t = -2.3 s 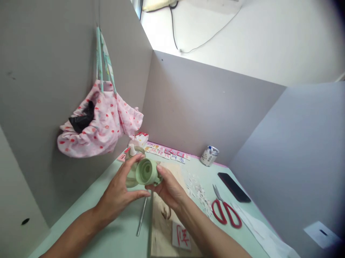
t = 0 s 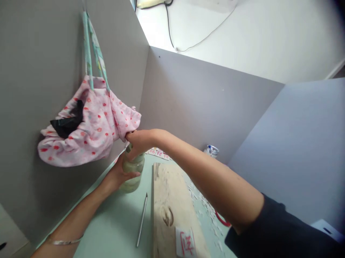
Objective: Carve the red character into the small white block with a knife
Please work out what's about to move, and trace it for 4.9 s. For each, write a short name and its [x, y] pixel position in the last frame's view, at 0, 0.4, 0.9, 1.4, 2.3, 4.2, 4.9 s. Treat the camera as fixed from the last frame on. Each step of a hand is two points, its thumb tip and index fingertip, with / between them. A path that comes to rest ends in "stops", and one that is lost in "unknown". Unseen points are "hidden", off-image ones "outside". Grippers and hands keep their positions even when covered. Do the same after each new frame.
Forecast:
left hand: [137, 162]/[136, 154] [136, 163]/[134, 152] [136, 162]/[134, 152] [133, 161]/[132, 154] [139, 159]/[131, 147] [137, 156]/[136, 150] [142, 157]/[137, 146]
right hand: [129, 159]/[126, 147] [126, 159]/[132, 149] [131, 159]/[139, 152] [122, 150]/[134, 148] [141, 152]/[143, 142] [139, 168]/[129, 153] [141, 151]/[130, 142]

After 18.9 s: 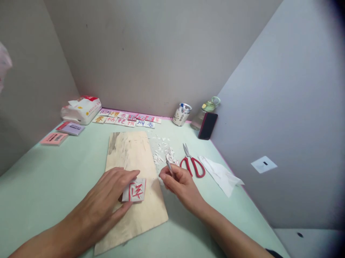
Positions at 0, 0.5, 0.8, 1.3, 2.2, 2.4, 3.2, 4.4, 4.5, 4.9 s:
silver carving knife: [170, 170] [156, 185] [156, 184] [177, 161] [157, 183] [156, 185] [146, 194] [143, 191] stops
small white block with red character: [135, 191] [139, 192] [138, 192] [128, 179] [133, 187] [131, 186] stops
left hand: [126, 194]/[138, 176] [130, 195]/[140, 176] [131, 198]/[137, 175] [124, 186]/[124, 161] [131, 194]/[133, 174] [132, 195]/[132, 174] [134, 195]/[131, 175] [134, 191]/[129, 180] stops
right hand: [160, 174]/[162, 181] [145, 196]/[149, 194] [146, 192]/[150, 197] [171, 159]/[162, 163] [160, 184]/[152, 183] [160, 187]/[151, 186] [155, 200]/[145, 197] [154, 198]/[145, 195] stops

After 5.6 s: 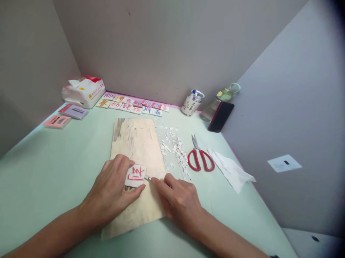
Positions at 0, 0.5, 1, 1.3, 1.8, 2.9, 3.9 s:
silver carving knife: [150, 179] [150, 177] [150, 176] [152, 176] [150, 175] hidden [170, 167]
left hand: [140, 180]/[135, 170] [140, 180]/[135, 169] [139, 181]/[135, 168] [139, 181]/[136, 169] [138, 181]/[135, 170] [133, 180]/[141, 163] [132, 183]/[141, 163]
right hand: [163, 187]/[153, 182] [162, 184]/[153, 181] [163, 182]/[153, 180] [164, 182]/[155, 180] [164, 180]/[155, 180] [163, 185]/[144, 176] [173, 170]/[168, 167]

